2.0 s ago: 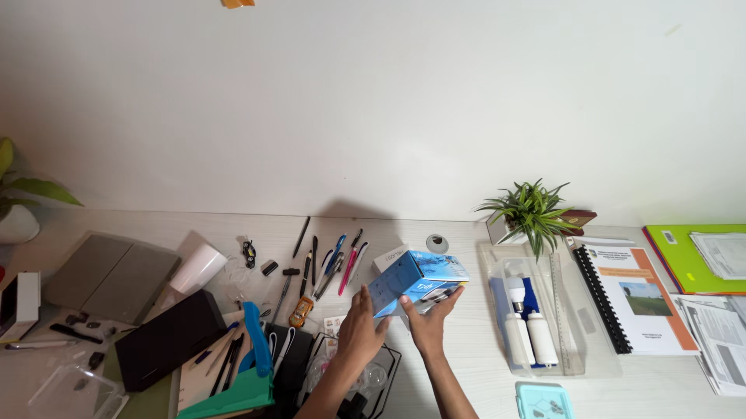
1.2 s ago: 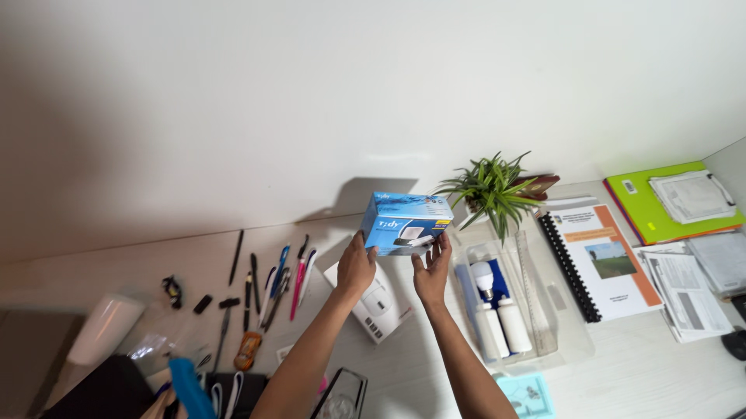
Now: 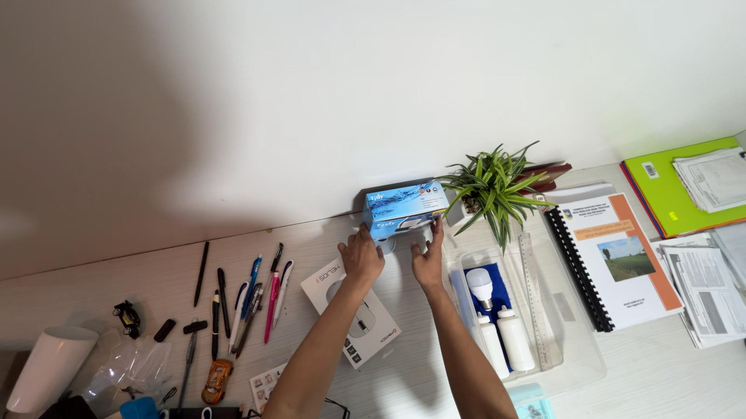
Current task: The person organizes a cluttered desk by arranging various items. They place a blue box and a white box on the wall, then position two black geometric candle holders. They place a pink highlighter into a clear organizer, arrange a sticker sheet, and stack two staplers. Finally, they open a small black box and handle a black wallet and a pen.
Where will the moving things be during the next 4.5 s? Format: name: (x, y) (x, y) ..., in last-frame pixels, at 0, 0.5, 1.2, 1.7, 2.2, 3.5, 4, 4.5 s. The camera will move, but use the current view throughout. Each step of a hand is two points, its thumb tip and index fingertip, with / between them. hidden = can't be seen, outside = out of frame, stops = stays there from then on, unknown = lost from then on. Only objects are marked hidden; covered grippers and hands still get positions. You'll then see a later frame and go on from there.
white computer mouse box: (354, 315) (354, 315) (360, 283) (356, 299) (357, 309) (320, 348) (325, 349) (327, 347)
left hand: (380, 249)/(361, 224) (380, 250)/(361, 222) (370, 319)/(335, 295) (371, 349)/(352, 328) (361, 358)/(338, 332) (260, 346)/(275, 339) (260, 352)/(274, 343) (269, 373)/(286, 363)
right hand: (414, 244)/(442, 216) (414, 246)/(447, 217) (392, 310)/(412, 300) (389, 334)/(400, 321) (397, 339)/(404, 326) (375, 352)/(387, 331) (363, 367)/(383, 336) (396, 357)/(376, 342)

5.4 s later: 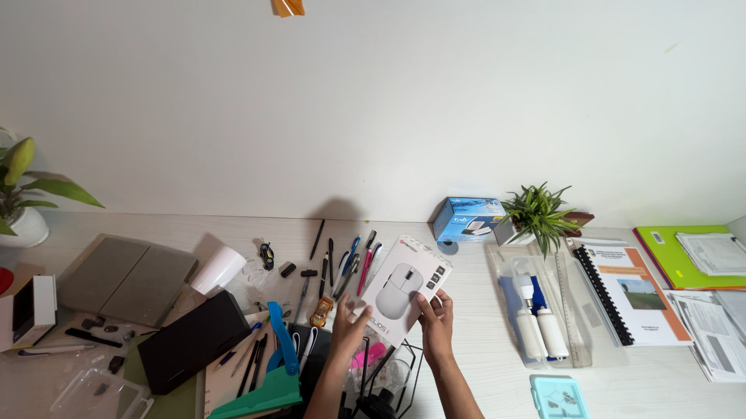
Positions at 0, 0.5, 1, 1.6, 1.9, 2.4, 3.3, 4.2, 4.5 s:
white computer mouse box: (403, 289) (402, 288) (409, 264) (416, 235) (422, 224) (427, 215) (431, 209) stops
left hand: (369, 308)/(346, 295) (378, 298)/(369, 283) (387, 283)/(374, 264) (392, 261)/(381, 249) (398, 253)/(385, 237) (403, 245)/(391, 231) (406, 241)/(399, 231) (403, 248)/(396, 233) (404, 249)/(396, 235)
right hand: (420, 297)/(431, 289) (416, 296)/(423, 283) (415, 283)/(425, 272) (414, 268)/(432, 251) (416, 262)/(437, 246) (412, 260)/(437, 244) (409, 254)/(431, 239) stops

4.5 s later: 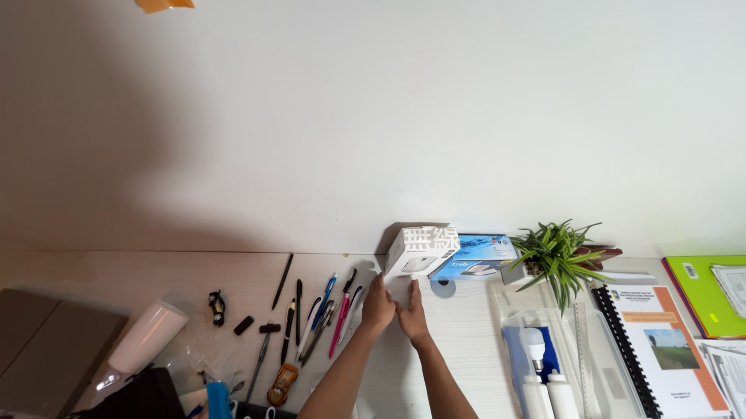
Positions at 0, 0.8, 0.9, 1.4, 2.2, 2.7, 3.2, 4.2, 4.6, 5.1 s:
left hand: (388, 290)/(379, 272) (373, 342)/(372, 329) (370, 352)/(369, 338) (335, 395)/(338, 371) outside outside outside outside outside outside
right hand: (392, 301)/(416, 279) (395, 366)/(400, 348) (394, 375)/(398, 355) (390, 415)/(397, 391) outside outside outside outside outside/(413, 418) outside/(394, 407)

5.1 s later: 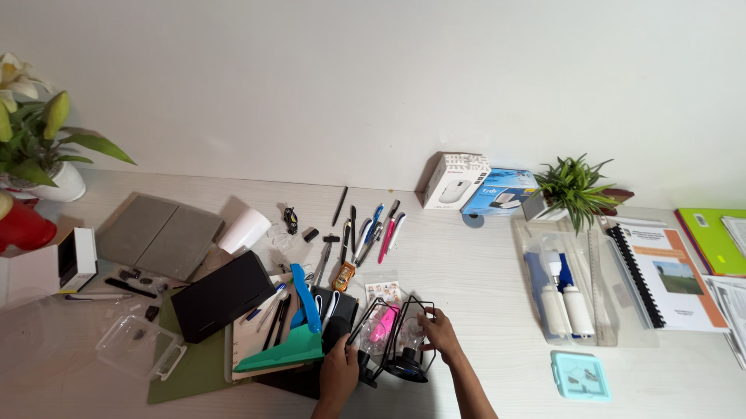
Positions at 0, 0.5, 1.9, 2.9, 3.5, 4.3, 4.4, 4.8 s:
black geometric wire holder: (411, 339) (409, 338) (426, 327) (419, 314) (418, 305) (447, 294) (454, 295) (455, 296)
left hand: (355, 345)/(347, 336) (353, 344)/(352, 343) (410, 350)/(380, 308) (417, 343)/(398, 317) (412, 331)/(394, 311) (405, 331)/(388, 303) (400, 333)/(388, 309) (395, 352)/(385, 319)
right hand: (420, 314)/(426, 311) (423, 310)/(418, 312) (449, 308)/(436, 304) (447, 301)/(431, 299) (422, 313)/(438, 296) (454, 307)/(471, 289) (461, 306)/(481, 292) (460, 308)/(478, 296)

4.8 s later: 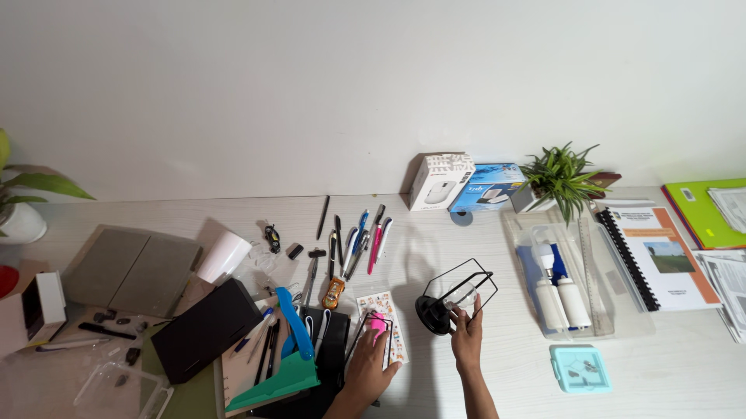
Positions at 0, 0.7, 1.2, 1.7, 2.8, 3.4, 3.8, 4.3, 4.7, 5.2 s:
black geometric wire holder: (455, 297) (451, 303) (447, 302) (440, 311) (438, 314) stops
black geometric wire holder: (369, 346) (370, 345) (370, 344) (370, 342) (375, 332) (377, 321) (379, 326) (377, 334) (378, 342) (377, 341)
left hand: (400, 364)/(386, 331) (397, 367)/(383, 335) (396, 364)/(382, 336) (392, 360)/(382, 354) (373, 338)/(360, 326) (373, 335)/(364, 318) (373, 345)/(368, 327) (370, 354)/(365, 335) (377, 357)/(367, 337) (383, 359)/(363, 332)
right hand: (462, 311)/(479, 295) (467, 314)/(475, 297) (462, 315)/(471, 296) (457, 322)/(462, 304) (443, 330)/(449, 319) (442, 330)/(448, 322) (438, 336)/(452, 322) (439, 335)/(446, 324) (436, 336)/(448, 322) (436, 341)/(446, 333)

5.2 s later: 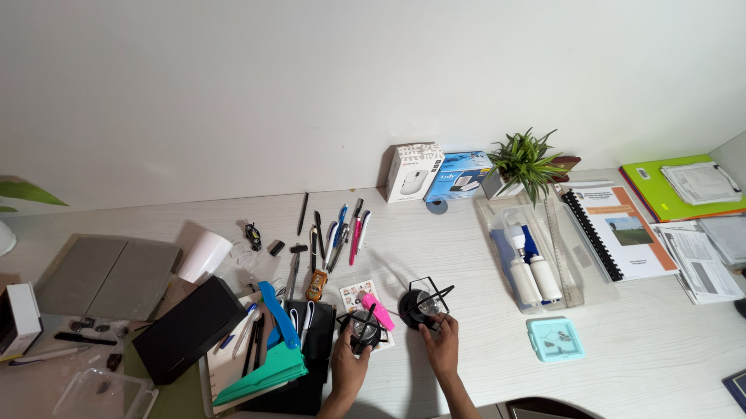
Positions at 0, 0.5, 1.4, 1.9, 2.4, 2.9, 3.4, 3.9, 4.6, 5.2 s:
black geometric wire holder: (424, 304) (425, 303) (425, 302) (425, 302) (426, 302) (436, 291) (442, 279) stops
black geometric wire holder: (364, 329) (364, 327) (359, 312) (369, 290) (388, 281) (382, 280) (388, 277) (391, 273) (392, 259) (395, 262)
left hand: (370, 348)/(350, 322) (369, 337)/(352, 319) (365, 319)/(355, 316) (376, 300)/(362, 290) (394, 287)/(382, 279) (386, 287)/(373, 279) (393, 286)/(377, 276) (395, 279)/(380, 271) (396, 267)/(383, 262) (420, 308)/(406, 301)
right hand: (421, 325)/(430, 317) (427, 326)/(431, 324) (430, 324)/(433, 327) (427, 324)/(431, 327) (430, 322)/(434, 326) (442, 307)/(441, 312) (442, 297)/(443, 302) (436, 300)/(442, 300) (442, 302)/(442, 298) (442, 298)/(461, 284)

